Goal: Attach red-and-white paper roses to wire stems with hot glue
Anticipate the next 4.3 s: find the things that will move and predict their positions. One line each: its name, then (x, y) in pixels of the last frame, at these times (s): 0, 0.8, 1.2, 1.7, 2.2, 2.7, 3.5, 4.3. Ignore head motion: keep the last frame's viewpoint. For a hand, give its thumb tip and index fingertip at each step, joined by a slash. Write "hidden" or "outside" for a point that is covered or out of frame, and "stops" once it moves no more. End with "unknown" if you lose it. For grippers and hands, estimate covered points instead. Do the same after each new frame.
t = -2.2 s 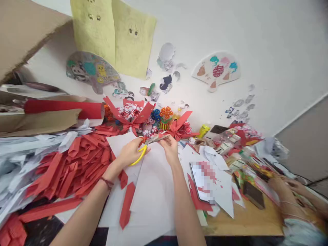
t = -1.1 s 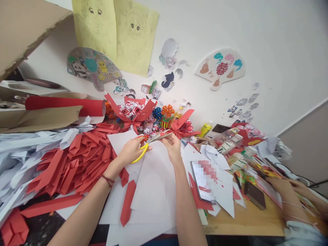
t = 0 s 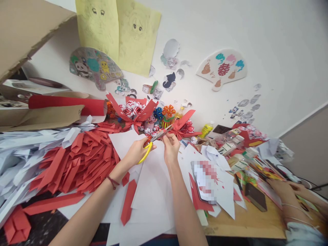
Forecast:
yellow-and-red handled scissors: (152, 141) (152, 140) (142, 137) (134, 135) (142, 138) (144, 144) (145, 143) (147, 143)
small red paper piece: (166, 133) (163, 135) (154, 142) (148, 140) (159, 137) (163, 134) (166, 135) (166, 133)
left hand: (155, 146)/(152, 147) (157, 142)/(151, 148) (157, 139)/(152, 138) (150, 135)/(144, 135) (146, 140)/(140, 141) (150, 147)/(141, 146) (148, 147)/(140, 146) (152, 147)/(142, 148)
right hand: (165, 135)/(166, 137) (163, 134)/(163, 135) (154, 142)/(152, 147) (150, 142)/(145, 144) (159, 137)/(160, 138) (163, 139)/(163, 138) (164, 140)/(164, 139) (166, 137)/(166, 138)

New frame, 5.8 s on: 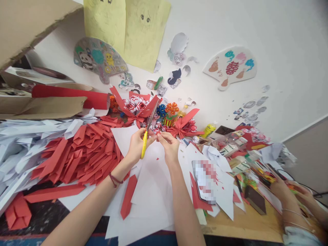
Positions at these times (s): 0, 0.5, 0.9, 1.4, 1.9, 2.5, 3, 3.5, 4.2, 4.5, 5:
yellow-and-red handled scissors: (147, 132) (145, 129) (150, 139) (154, 140) (154, 140) (155, 140) (156, 141) (157, 142) (147, 134) stops
small red paper piece: (158, 135) (156, 135) (171, 130) (170, 130) (170, 130) (170, 130) (171, 131) (170, 131) (158, 134) (158, 133) (157, 138)
left hand: (159, 137)/(152, 135) (156, 133)/(150, 134) (157, 142)/(151, 140) (159, 143)/(156, 141) (159, 142)/(154, 143) (162, 143)/(155, 145) (163, 143)/(155, 146) (165, 145)/(154, 148) (159, 134)/(155, 138) (158, 134)/(154, 139) (156, 136)/(151, 138)
right hand: (158, 136)/(158, 136) (158, 137)/(158, 137) (172, 132)/(172, 132) (169, 133)/(169, 132) (169, 133)/(169, 132) (169, 133)/(169, 132) (169, 133)/(169, 133) (169, 134)/(168, 133) (158, 136)/(159, 136) (158, 136)/(159, 136) (157, 139)/(158, 139)

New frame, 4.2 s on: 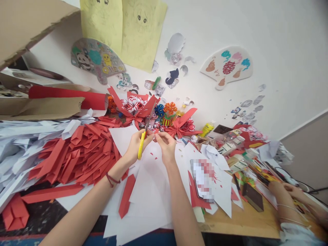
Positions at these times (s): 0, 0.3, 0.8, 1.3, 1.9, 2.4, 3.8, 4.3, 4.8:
yellow-and-red handled scissors: (145, 134) (145, 133) (145, 132) (143, 133) (147, 140) (147, 139) (152, 140) (155, 142) (157, 143)
small red paper piece: (156, 133) (156, 133) (155, 137) (165, 130) (167, 130) (166, 129) (169, 129) stops
left hand: (156, 134)/(153, 138) (156, 134)/(152, 138) (153, 135)/(149, 137) (149, 138)/(144, 137) (152, 143)/(144, 141) (152, 143)/(145, 141) (158, 143)/(149, 144) (161, 143)/(153, 147) (164, 144)/(156, 149)
right hand: (156, 135)/(157, 135) (155, 135)/(157, 135) (155, 138)/(155, 138) (167, 133)/(166, 132) (167, 134)/(168, 132) (167, 134)/(168, 132) (169, 133)/(170, 131) stops

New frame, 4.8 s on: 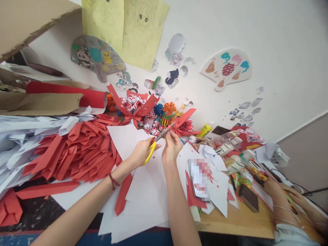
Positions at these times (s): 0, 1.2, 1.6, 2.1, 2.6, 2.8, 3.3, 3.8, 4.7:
yellow-and-red handled scissors: (155, 141) (149, 135) (141, 133) (144, 134) (145, 136) (146, 135) (135, 129) (140, 128) (140, 129)
small red paper piece: (169, 128) (162, 131) (156, 135) (153, 137) (152, 137) (151, 138) (159, 142) (161, 142) (152, 133)
left hand: (162, 143)/(154, 148) (155, 134)/(154, 146) (156, 134)/(151, 134) (154, 138)/(150, 136) (151, 139)/(149, 137) (150, 139)/(149, 137) (141, 131)/(138, 130) (144, 131)/(141, 131) (152, 131)/(148, 131)
right hand: (168, 133)/(169, 131) (165, 131)/(165, 130) (158, 137)/(157, 138) (155, 138)/(154, 139) (152, 139)/(153, 140) (152, 139)/(152, 141) (161, 143)/(158, 144) (162, 145)/(159, 144) (153, 133)/(152, 133)

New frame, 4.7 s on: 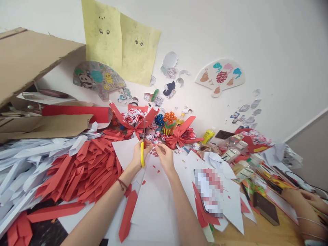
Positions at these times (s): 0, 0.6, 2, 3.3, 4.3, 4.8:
yellow-and-red handled scissors: (143, 142) (145, 144) (154, 153) stops
small red paper piece: (155, 146) (156, 146) (170, 143) stops
left hand: (155, 143)/(150, 143) (157, 146)/(152, 145) (160, 153)/(158, 152) (161, 154)/(157, 153) (161, 154)/(156, 156) (161, 154)/(156, 157)
right hand: (156, 145)/(154, 146) (156, 146)/(157, 147) (171, 143)/(171, 141) (169, 143)/(170, 141) stops

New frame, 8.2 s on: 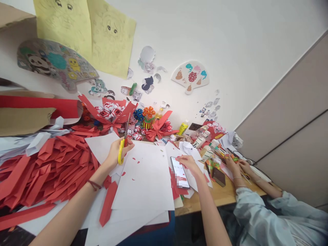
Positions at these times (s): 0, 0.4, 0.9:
yellow-and-red handled scissors: (125, 139) (134, 148) (135, 151)
small red paper piece: (177, 159) (166, 155) (150, 181)
left hand: (135, 145)/(130, 145) (132, 151)/(132, 151) (132, 155)/(131, 152)
right hand: (177, 159)/(178, 161) (166, 154)/(166, 156) (151, 181)/(151, 183)

